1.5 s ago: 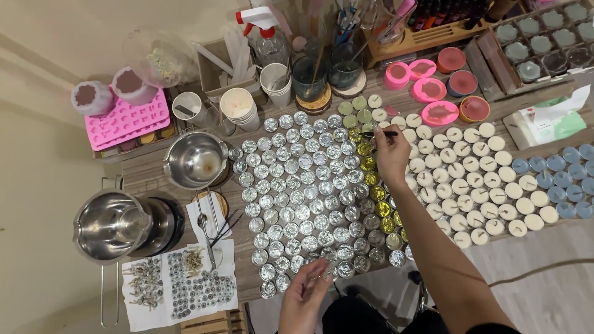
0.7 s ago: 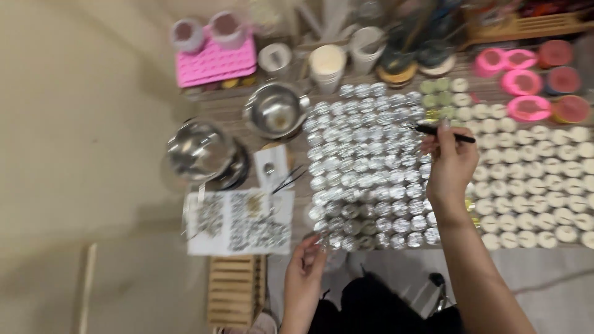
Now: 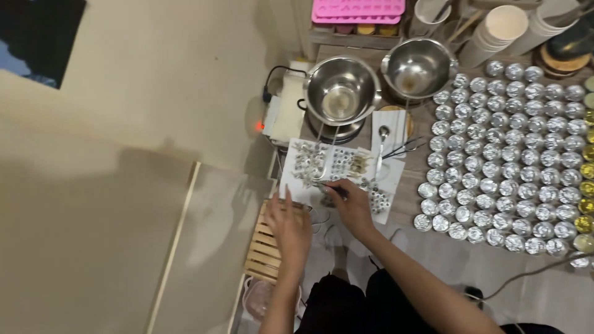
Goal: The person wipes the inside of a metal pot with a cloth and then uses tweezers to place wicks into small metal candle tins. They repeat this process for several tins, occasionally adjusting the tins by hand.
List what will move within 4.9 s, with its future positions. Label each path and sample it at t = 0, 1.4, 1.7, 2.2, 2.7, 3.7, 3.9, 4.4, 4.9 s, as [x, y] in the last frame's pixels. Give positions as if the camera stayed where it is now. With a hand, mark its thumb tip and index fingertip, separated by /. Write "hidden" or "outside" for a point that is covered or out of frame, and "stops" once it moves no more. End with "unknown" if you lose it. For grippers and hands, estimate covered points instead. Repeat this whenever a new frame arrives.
black tweezers: [330, 188] [362, 197] [393, 201] [465, 200] [514, 208] outside outside outside [398, 207]
candle wick with metal tab: hidden [325, 193] [354, 193] [406, 179] [465, 188] outside outside hidden hidden
left hand: [305, 212]/[286, 190] [320, 206]/[323, 201] [352, 198]/[356, 195] [402, 192]/[397, 181] [461, 199]/[459, 185] [500, 218]/[474, 181] [499, 217]/[472, 183] [484, 220]/[456, 187] [330, 226]/[319, 213]
right hand: [327, 190]/[329, 185] [362, 196]/[361, 200] [396, 199]/[391, 203] [475, 202]/[469, 203] [518, 209]/[509, 209] outside outside outside [405, 203]/[398, 205]

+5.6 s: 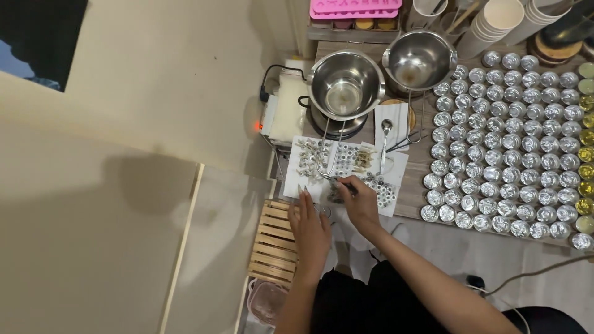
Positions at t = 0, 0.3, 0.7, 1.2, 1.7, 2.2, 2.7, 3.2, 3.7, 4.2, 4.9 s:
black tweezers: [341, 182] [344, 180] [347, 179] [358, 185] [410, 203] [520, 204] outside outside outside outside [373, 186]
candle wick with metal tab: hidden hidden hidden [329, 181] [370, 188] [468, 180] outside outside outside hidden hidden
left hand: [322, 213]/[306, 195] [324, 215]/[308, 196] [325, 217]/[309, 197] [322, 211]/[311, 196] [364, 194]/[364, 185] [451, 187]/[458, 189] [513, 175]/[497, 168] [509, 172]/[490, 170] [510, 174]/[490, 173] [489, 187]/[474, 179] [326, 211]/[308, 195]
right hand: [337, 185]/[339, 181] [340, 179]/[339, 181] [347, 176]/[345, 178] [361, 180]/[360, 185] [415, 202]/[410, 207] [523, 202]/[511, 203] outside outside outside outside [366, 188]/[366, 182]

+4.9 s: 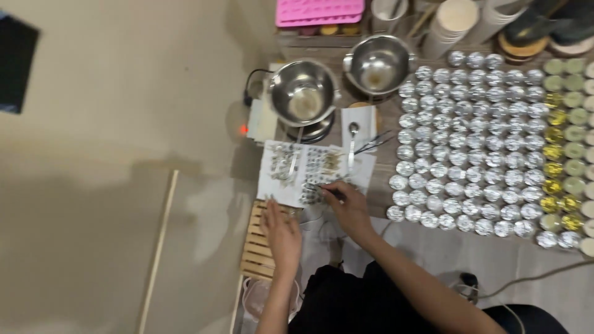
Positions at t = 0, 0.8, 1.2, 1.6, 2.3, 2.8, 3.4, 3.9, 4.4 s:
black tweezers: [330, 191] [305, 184] [311, 183] [339, 199] [440, 201] outside outside outside [563, 178]
candle wick with metal tab: hidden hidden [288, 183] [304, 194] [399, 180] outside [593, 151] [593, 152] hidden
left hand: [290, 216]/[273, 201] [296, 212]/[276, 196] [293, 212]/[275, 197] [296, 202]/[305, 198] [390, 187]/[390, 182] [487, 182]/[468, 165] [460, 180]/[443, 168] [464, 179]/[439, 168] [389, 203]/[378, 193]
right hand: [324, 194]/[325, 188] [300, 185]/[300, 185] [310, 180]/[309, 185] [337, 195]/[338, 204] [444, 199]/[434, 204] outside outside outside [562, 169]/[556, 175]

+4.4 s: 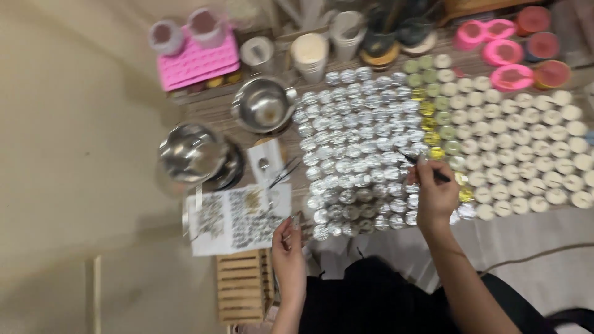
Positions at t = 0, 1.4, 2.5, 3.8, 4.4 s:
black tweezers: [426, 168] [221, 230] [285, 241] [475, 192] [472, 170]
candle wick with metal tab: hidden hidden [251, 240] [450, 183] [458, 157]
left hand: [298, 230]/[291, 221] [220, 268]/[197, 257] [247, 251]/[250, 240] [400, 198]/[386, 171] [374, 207]/[356, 185]
right hand: [423, 160]/[421, 167] [215, 229]/[218, 234] [288, 241]/[286, 245] [466, 185]/[458, 192] [465, 165]/[467, 166]

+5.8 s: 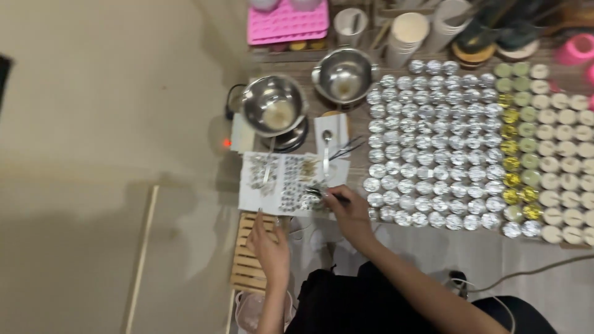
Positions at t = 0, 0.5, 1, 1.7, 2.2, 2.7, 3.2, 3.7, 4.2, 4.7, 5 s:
black tweezers: [328, 195] [290, 180] [297, 173] [340, 209] [420, 205] [499, 208] [573, 194] [554, 191] [559, 195] [333, 185] [294, 183]
candle wick with metal tab: hidden hidden [276, 174] [307, 202] [383, 188] [461, 182] [554, 173] [542, 174] hidden hidden hidden
left hand: [278, 225]/[260, 214] [279, 216]/[258, 202] [281, 220]/[261, 204] [300, 207]/[308, 203] [374, 194]/[373, 185] [448, 186]/[445, 175] [449, 177]/[436, 166] [436, 179]/[420, 171] [404, 194]/[392, 183] [281, 221]/[265, 210] [277, 213]/[258, 201]
right hand: [327, 196]/[326, 196] [285, 181]/[287, 179] [296, 169]/[297, 174] [345, 207]/[340, 211] [426, 204]/[417, 208] [506, 208]/[497, 210] [580, 189]/[566, 193] [554, 185]/[550, 187] [563, 190]/[557, 192] [331, 184]/[331, 183] [291, 183]/[292, 181]

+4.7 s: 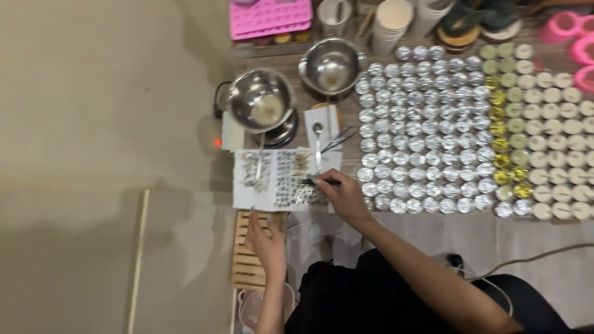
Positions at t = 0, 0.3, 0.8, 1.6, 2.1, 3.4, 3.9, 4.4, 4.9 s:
black tweezers: [320, 181] [281, 182] [278, 179] [314, 197] [394, 198] [559, 192] [544, 189] [556, 193] [505, 196]
candle wick with metal tab: hidden hidden hidden [281, 197] [357, 184] [541, 171] [535, 175] hidden hidden
left hand: [271, 222]/[254, 212] [267, 214]/[246, 203] [274, 218]/[251, 204] [274, 207]/[280, 200] [352, 189]/[355, 186] [467, 180]/[444, 170] [449, 182]/[425, 176] [441, 184]/[418, 177] [331, 208]/[318, 201]
right hand: [318, 181]/[319, 179] [278, 183]/[279, 180] [273, 181]/[274, 181] [317, 194]/[316, 200] [400, 196]/[393, 200] [563, 188]/[550, 192] [540, 183]/[540, 183] [555, 187]/[553, 187] [505, 190]/[498, 197]

